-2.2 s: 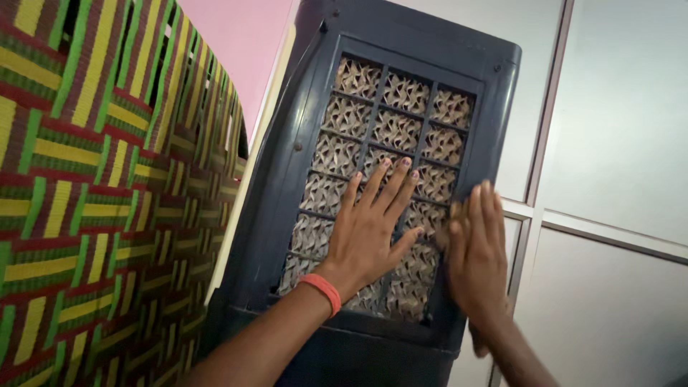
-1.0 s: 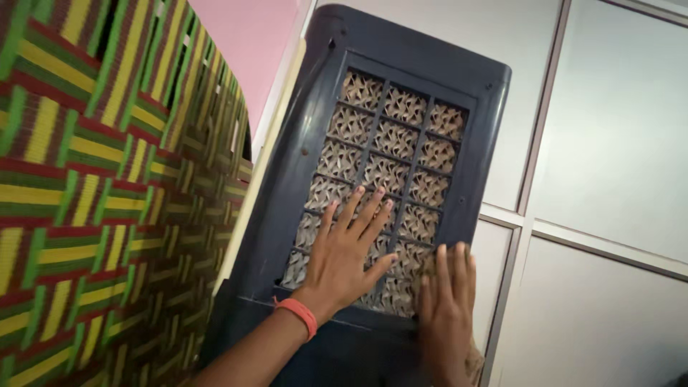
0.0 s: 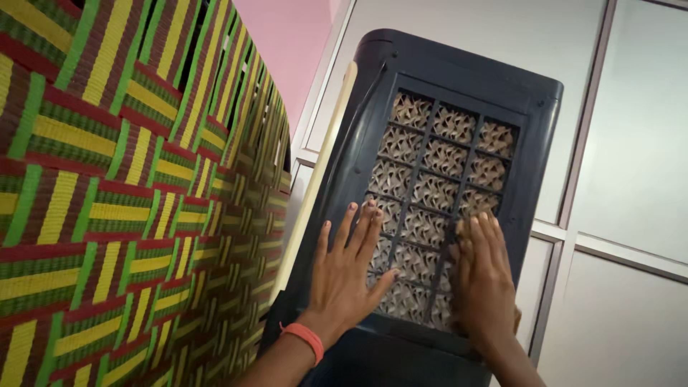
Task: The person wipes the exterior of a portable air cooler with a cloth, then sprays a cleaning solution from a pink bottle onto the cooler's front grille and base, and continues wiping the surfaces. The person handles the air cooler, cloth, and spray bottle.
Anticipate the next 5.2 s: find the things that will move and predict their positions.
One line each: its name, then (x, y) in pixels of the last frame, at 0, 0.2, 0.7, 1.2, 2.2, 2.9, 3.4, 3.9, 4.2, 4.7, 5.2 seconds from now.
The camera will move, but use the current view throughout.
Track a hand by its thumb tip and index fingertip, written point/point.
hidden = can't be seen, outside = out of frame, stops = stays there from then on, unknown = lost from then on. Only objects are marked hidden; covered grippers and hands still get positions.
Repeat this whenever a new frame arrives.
brown cloth: (473, 285) (448, 276) (346, 242) (331, 242) (329, 248) (329, 251) (318, 267) (316, 292) (312, 328) (420, 345) (380, 327)
left hand: (394, 272)/(375, 211) (399, 282)/(379, 217) (357, 250)/(322, 197) (360, 215)/(360, 167) (358, 232)/(357, 178) (352, 241)/(345, 181) (341, 250)/(327, 192) (323, 274)/(298, 219) (326, 311)/(298, 259) outside/(436, 327) (390, 368)/(398, 310)
right hand: (467, 243)/(475, 218) (445, 233)/(448, 210) (361, 201)/(342, 198) (447, 204)/(459, 181) (446, 234)/(464, 201) (447, 243)/(461, 212) (440, 271)/(456, 236) (435, 321)/(449, 286) (434, 349)/(450, 313) (471, 365)/(487, 333) (472, 367)/(486, 338)

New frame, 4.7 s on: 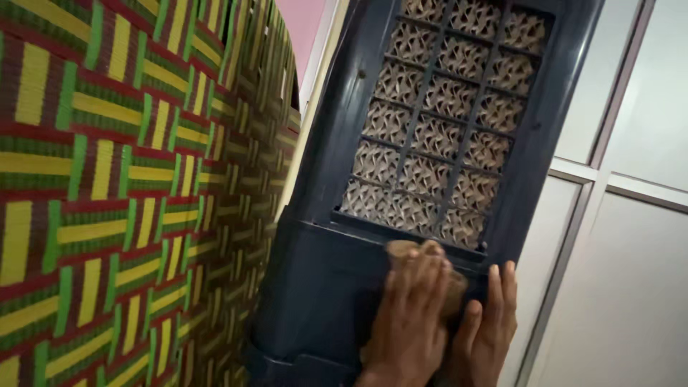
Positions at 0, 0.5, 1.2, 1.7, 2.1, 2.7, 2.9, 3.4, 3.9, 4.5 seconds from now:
brown cloth: (425, 282) (383, 263) (383, 264) (444, 269) (446, 282) (415, 278) (373, 268) (425, 284) (472, 306) (387, 309)
left hand: (441, 327)/(442, 264) (393, 302)/(402, 246) (408, 287)/(395, 235) (496, 323)/(457, 245) (452, 318)/(433, 250) (357, 304)/(333, 241) (353, 304)/(332, 243) (353, 302)/(327, 243) (354, 296)/(334, 244) (351, 297)/(332, 249)
right hand: (477, 300)/(496, 270) (477, 302)/(494, 275) (486, 305)/(509, 278) (439, 304)/(466, 268) (423, 304)/(452, 260) (388, 286)/(403, 249) (349, 279)/(349, 242) (405, 294)/(405, 260) (456, 302)/(472, 273) (375, 320)/(369, 287)

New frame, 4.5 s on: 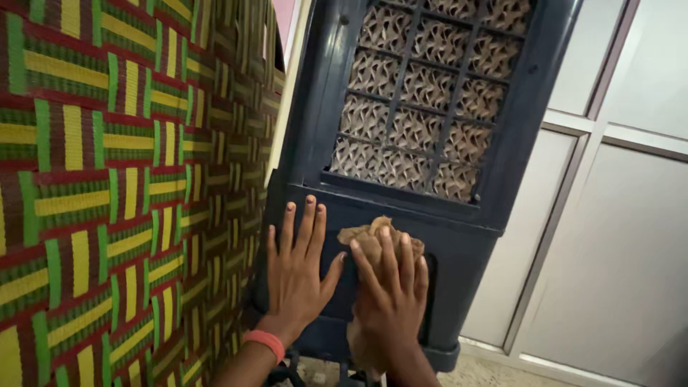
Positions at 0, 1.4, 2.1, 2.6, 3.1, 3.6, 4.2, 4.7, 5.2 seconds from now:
brown cloth: (378, 263) (418, 284) (372, 273) (449, 302) (376, 249) (438, 259) (449, 293) (452, 320) (426, 307)
left hand: (342, 254)/(318, 207) (348, 265)/(334, 221) (351, 278)/(334, 224) (349, 278)/(337, 228) (355, 279)/(334, 225) (344, 279)/(332, 227) stops
right hand: (367, 275)/(358, 243) (407, 288)/(402, 261) (360, 287)/(354, 252) (444, 319)/(438, 273) (364, 260)/(356, 224) (419, 268)/(425, 235) (446, 274)/(460, 243) (451, 304)/(473, 274) (407, 305)/(421, 268)

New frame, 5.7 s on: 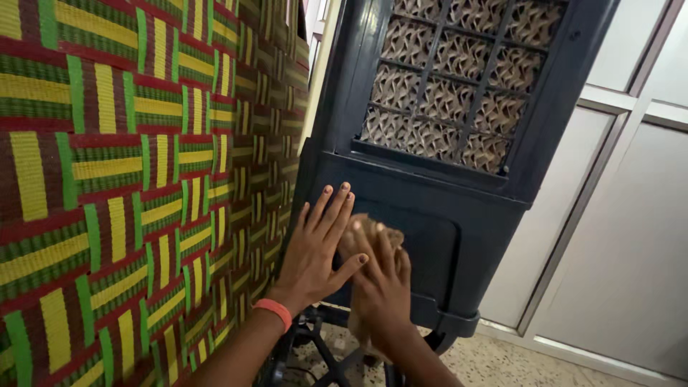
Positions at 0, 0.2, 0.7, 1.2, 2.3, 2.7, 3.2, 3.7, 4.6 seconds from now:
brown cloth: (371, 258) (375, 275) (402, 244) (435, 247) (417, 223) (477, 252) (464, 291) (464, 281) (475, 318)
left hand: (368, 255)/(349, 195) (367, 256)/(352, 197) (367, 253)/(349, 193) (366, 254)/(351, 196) (364, 256)/(345, 197) (363, 258)/(346, 200) (355, 263)/(342, 207) (354, 259)/(338, 208) (375, 256)/(332, 212)
right hand: (360, 277)/(350, 237) (381, 311)/(352, 263) (389, 271)/(379, 228) (428, 268)/(412, 233) (406, 243)/(401, 208) (470, 247)/(471, 214) (460, 270)/(505, 242) (441, 286)/(460, 256) (507, 260)/(492, 253)

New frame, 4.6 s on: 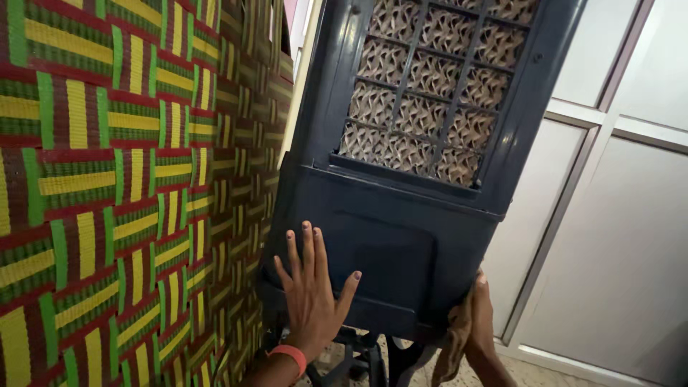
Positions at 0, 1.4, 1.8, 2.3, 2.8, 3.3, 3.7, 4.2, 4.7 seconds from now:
brown cloth: (456, 333) (470, 328) (478, 336) (479, 335) (485, 356) (486, 358) (442, 372) (458, 340) (452, 327)
dark blue air cooler: (406, 156) (410, 158) (414, 162) (415, 163) (427, 170) (427, 166) (431, 167) (416, 161) (412, 160)
left hand: (356, 272)/(314, 229) (351, 271)/(301, 229) (361, 272)/(310, 234) (410, 281)/(395, 230) (408, 287)/(395, 232) (391, 292)/(384, 233) (369, 267)/(367, 226) (473, 290)/(430, 223) (443, 285)/(455, 238)
right hand: (485, 275)/(471, 268) (498, 268)/(470, 267) (463, 286)/(454, 287) (452, 297)/(441, 300) (459, 294)/(446, 294) (485, 329)/(470, 316) (464, 327)/(473, 326) (477, 289)/(449, 292) (463, 282)/(440, 291)

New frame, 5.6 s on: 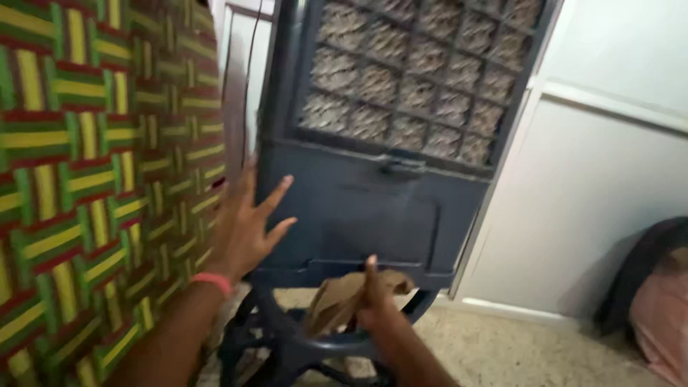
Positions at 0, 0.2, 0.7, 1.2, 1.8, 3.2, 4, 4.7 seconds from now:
brown cloth: (344, 299) (345, 302) (377, 315) (382, 253) (367, 246) outside outside outside
dark blue air cooler: (392, 129) (391, 130) (393, 127) (408, 122) stops
pink spray bottle: (424, 363) (424, 363) (424, 363) (424, 363) (424, 363) (424, 363) (393, 384) outside
left hand: (293, 221)/(288, 178) (288, 220)/(281, 179) (287, 220)/(279, 181) (316, 219)/(309, 175) (336, 241)/(337, 199) (356, 385)/(343, 341) outside/(357, 355) (369, 386)/(362, 352)
right hand: (373, 256)/(358, 273) (372, 260)/(356, 278) (387, 267)/(398, 292) (387, 229)/(425, 221) (378, 245)/(367, 209) (368, 376)/(356, 342) (387, 369)/(418, 344) outside/(397, 372)

